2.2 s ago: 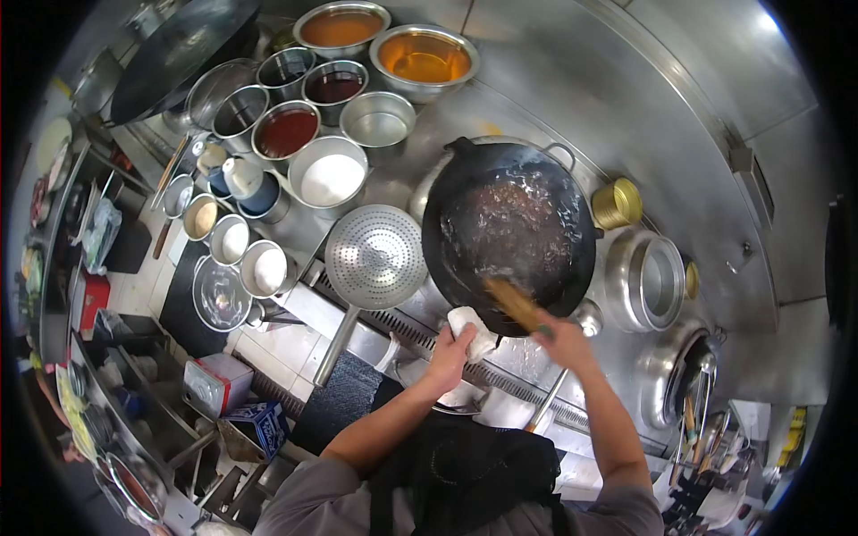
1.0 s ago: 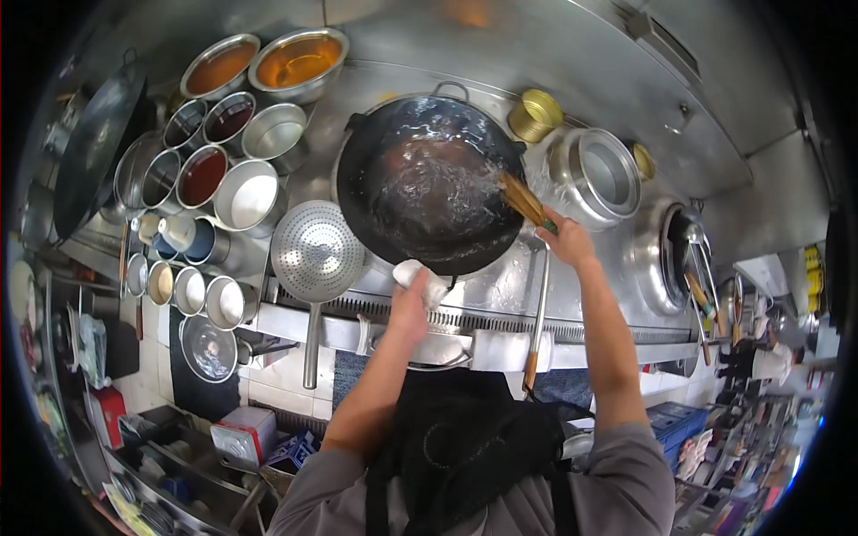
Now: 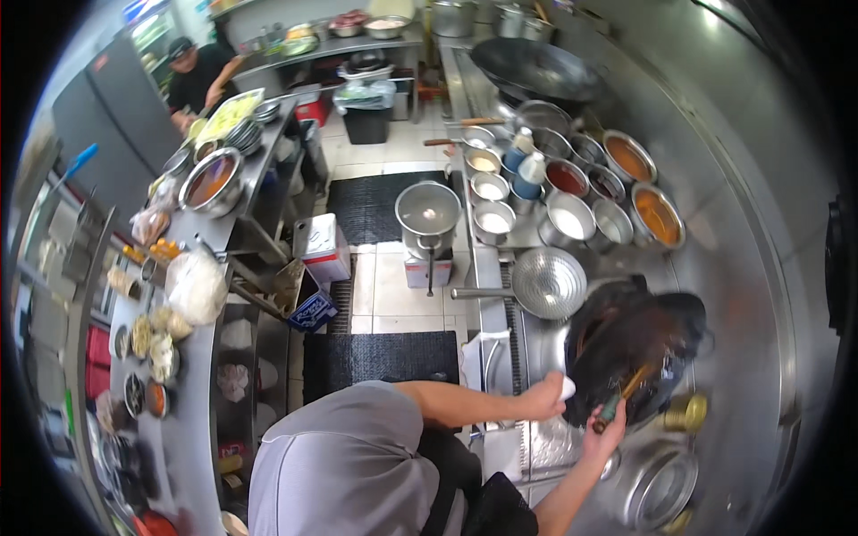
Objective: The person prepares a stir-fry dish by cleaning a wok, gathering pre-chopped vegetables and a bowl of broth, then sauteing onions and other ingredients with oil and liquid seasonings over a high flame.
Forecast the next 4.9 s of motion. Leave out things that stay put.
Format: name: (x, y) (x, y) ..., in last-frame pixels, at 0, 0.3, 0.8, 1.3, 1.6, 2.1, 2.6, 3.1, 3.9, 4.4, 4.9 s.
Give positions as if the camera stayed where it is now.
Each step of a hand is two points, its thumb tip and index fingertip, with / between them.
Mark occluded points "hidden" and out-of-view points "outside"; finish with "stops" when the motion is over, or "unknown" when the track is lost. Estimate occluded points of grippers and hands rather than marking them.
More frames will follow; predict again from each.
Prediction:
black wok: (635, 359) (656, 402) (652, 418) (626, 341) (627, 361) (636, 371) (628, 356) (627, 333) (626, 334) (626, 348) (622, 343)
bamboo wok brush: (622, 397) (628, 425) (615, 437) (687, 488) (528, 469) (639, 462) (717, 433) (601, 346) (598, 346) (600, 366) (601, 387)
folded white cloth: (564, 390) (579, 405) (579, 402) (562, 357) (562, 377) (551, 378) (564, 369) (562, 360) (559, 362) (576, 367) (580, 352)
left hand: (559, 404)/(557, 381) (566, 424)/(584, 392) (566, 421)/(589, 390) (566, 357)/(559, 344) (572, 376)/(567, 379) (545, 389)/(548, 369) (563, 375)/(556, 366) (567, 367)/(558, 361) (563, 367)/(560, 368) (583, 374)/(570, 363) (588, 361)/(574, 343)
right hand: (625, 401)/(619, 399) (634, 424)/(624, 422) (623, 433)/(621, 428) (646, 501)/(670, 506) (489, 476)/(515, 483) (608, 472)/(623, 475) (698, 453)/(723, 442) (602, 371)/(614, 363) (598, 370)/(607, 358) (597, 370)/(610, 365) (584, 369)/(594, 359)

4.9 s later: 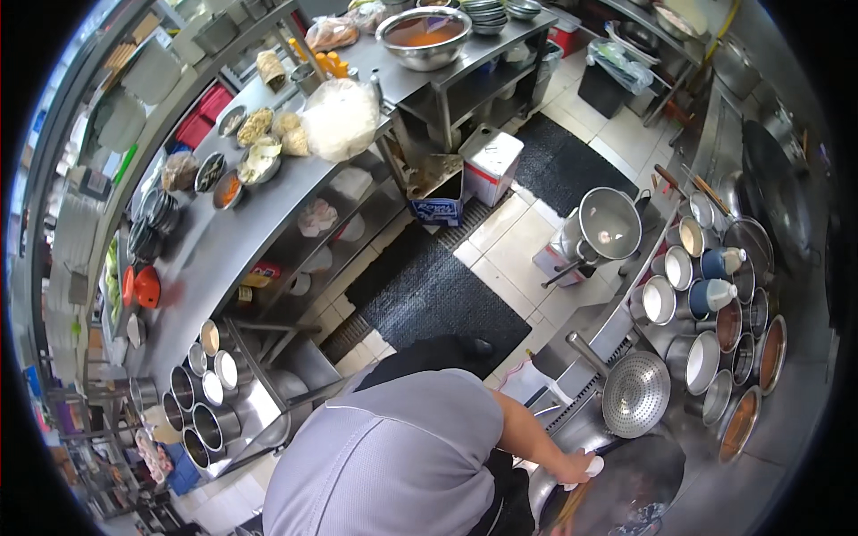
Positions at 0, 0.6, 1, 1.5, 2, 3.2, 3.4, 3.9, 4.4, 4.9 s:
bamboo wok brush: (570, 508) (579, 505) (562, 528) outside outside (478, 492) (481, 499) (477, 496) (472, 493) (468, 490)
folded white cloth: (591, 468) (587, 471) (581, 472) (579, 470) (561, 395) (575, 393) stops
left hand: (586, 479)/(596, 454) (580, 484)/(592, 458) (576, 483)/(587, 456) (581, 474)/(586, 452) (574, 363)/(575, 400) (566, 390)/(593, 379) (552, 380)/(578, 356) (419, 279)/(422, 253) (371, 250)/(373, 243) (402, 250)/(409, 240)
right hand: (578, 485)/(591, 482) (588, 488)/(600, 490) (615, 508)/(622, 515) (544, 514)/(550, 518) outside (470, 487)/(467, 496) (472, 496)/(474, 506) (525, 447)/(547, 456) (422, 330)/(435, 330) (416, 399)/(427, 398)

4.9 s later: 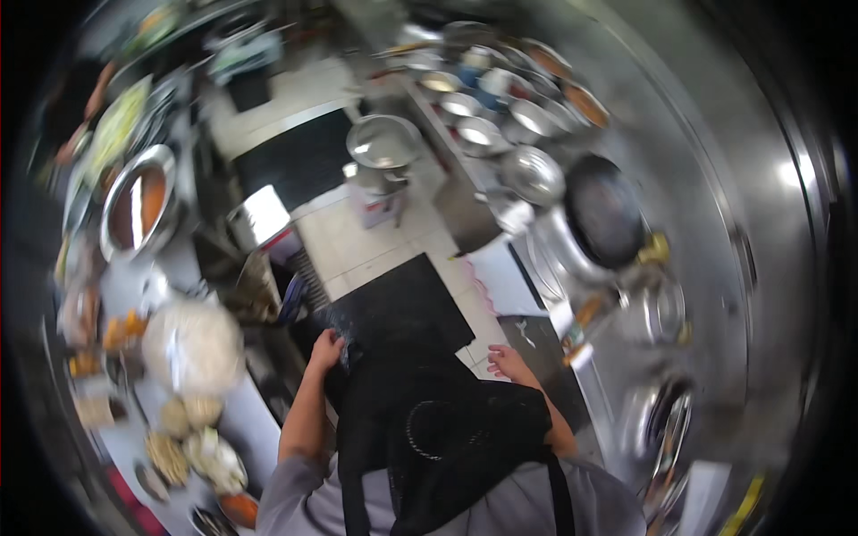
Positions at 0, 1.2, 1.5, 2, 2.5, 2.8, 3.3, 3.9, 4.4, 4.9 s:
bamboo wok brush: (581, 323) (588, 320) (627, 316) (590, 206) (621, 257) (665, 291) (581, 314) stops
long steel ladle with wooden handle: (599, 324) (599, 324) (599, 324) (599, 324) (599, 324) (599, 324) (600, 325) (647, 317) (699, 305) (690, 251)
left hand: (344, 340)/(334, 331) (507, 277)/(507, 266) (548, 247)/(552, 241) (580, 268)/(593, 255) (581, 267)/(594, 256) (577, 269)/(591, 253) (561, 293)/(573, 274) (503, 265)/(507, 246) (488, 249)/(494, 234) (466, 249)/(469, 241)
right hand: (493, 357)/(490, 350) (562, 334)/(585, 331) (617, 322)/(623, 323) (587, 232)/(594, 228) (629, 274)/(626, 270) (643, 298)/(653, 307) (583, 334)/(598, 336) (580, 336)/(589, 339) (685, 312)/(686, 317) (651, 281)/(651, 284)

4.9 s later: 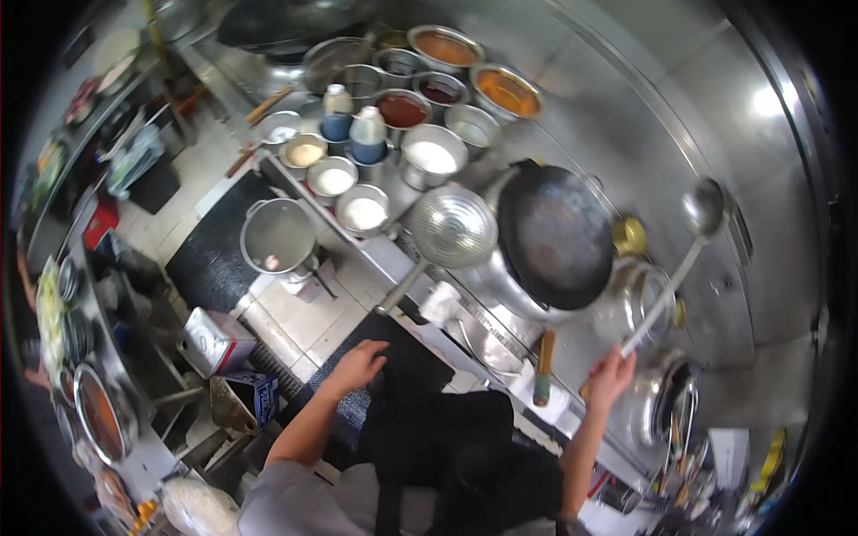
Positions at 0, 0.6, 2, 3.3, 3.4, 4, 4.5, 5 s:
long steel ladle with wooden handle: (666, 292) (570, 187) (555, 122) (579, 319) (577, 306) (578, 290) (564, 298) (601, 318)
left hand: (382, 360)/(384, 345) (357, 358)/(352, 347) (362, 412)/(352, 407) (369, 396)/(364, 391) (384, 395)/(380, 393) (374, 403)/(370, 400) (391, 405)/(388, 400) (349, 393)/(344, 387)
right hand: (616, 344)/(616, 344) (558, 226)/(559, 225) (553, 135)/(554, 139) (582, 362)/(579, 348) (609, 336)/(597, 331) (575, 337)/(585, 315) (562, 351)/(573, 327) (572, 377)/(594, 360)

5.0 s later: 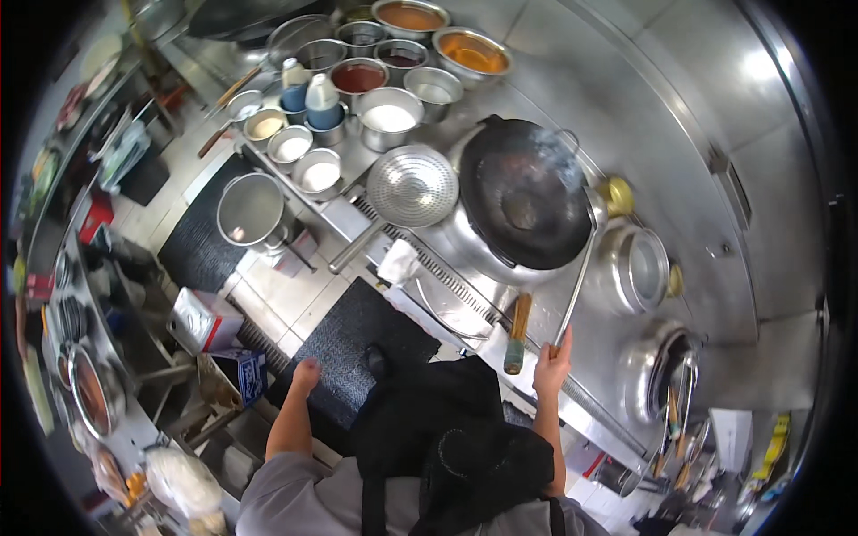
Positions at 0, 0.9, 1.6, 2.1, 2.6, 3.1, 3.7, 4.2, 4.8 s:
long steel ladle with wooden handle: (578, 281) (512, 232) hidden hidden hidden hidden hidden hidden hidden
stack of steel bowls topped with chopped red peppers: (72, 319) (72, 319) (72, 319) (72, 319) (72, 331) (68, 334) (76, 336) stops
steel bowl of chopped scallions: (61, 277) (61, 277) (61, 277) (61, 277) (61, 277) (62, 282) (50, 292) (68, 292) (58, 292)
left hand: (322, 363)/(318, 358) (279, 397)/(272, 394) (113, 344)/(107, 338) (69, 339)/(73, 361) (80, 343)/(83, 352) (76, 347)/(80, 354) (85, 340)/(91, 349) stops
right hand: (548, 347)/(572, 327) (512, 244)/(523, 228) (153, 246)/(150, 238) (58, 264)/(57, 267) (69, 253)/(65, 247) (65, 263)/(64, 258) (48, 278)/(50, 275) (65, 278)/(66, 276) (55, 278)/(57, 279)

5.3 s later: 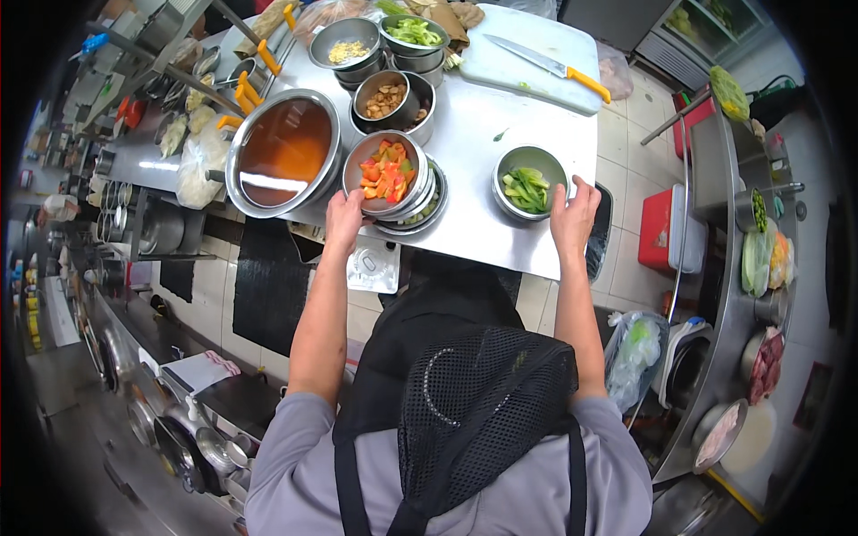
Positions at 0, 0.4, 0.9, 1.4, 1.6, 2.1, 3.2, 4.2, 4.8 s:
stack of steel bowls topped with chopped red peppers: (387, 174) (391, 173) (393, 164) (395, 166) (400, 170) (490, 87) (506, 96) stops
left hand: (359, 190)/(363, 193) (360, 189)/(364, 192) (364, 180)/(366, 185) (362, 183)/(362, 184) (365, 183)/(362, 188) (456, 98)/(448, 104) (501, 105)/(463, 109) (396, 190)/(392, 181) (382, 189)/(374, 178)
right hand: (560, 187)/(574, 179) (439, 187)/(443, 191) (438, 173)/(441, 180) (443, 177)/(448, 182) (445, 184)/(447, 188) (528, 98)/(528, 107) (520, 124)/(525, 107) (437, 196)/(413, 174) (434, 160)/(435, 153)

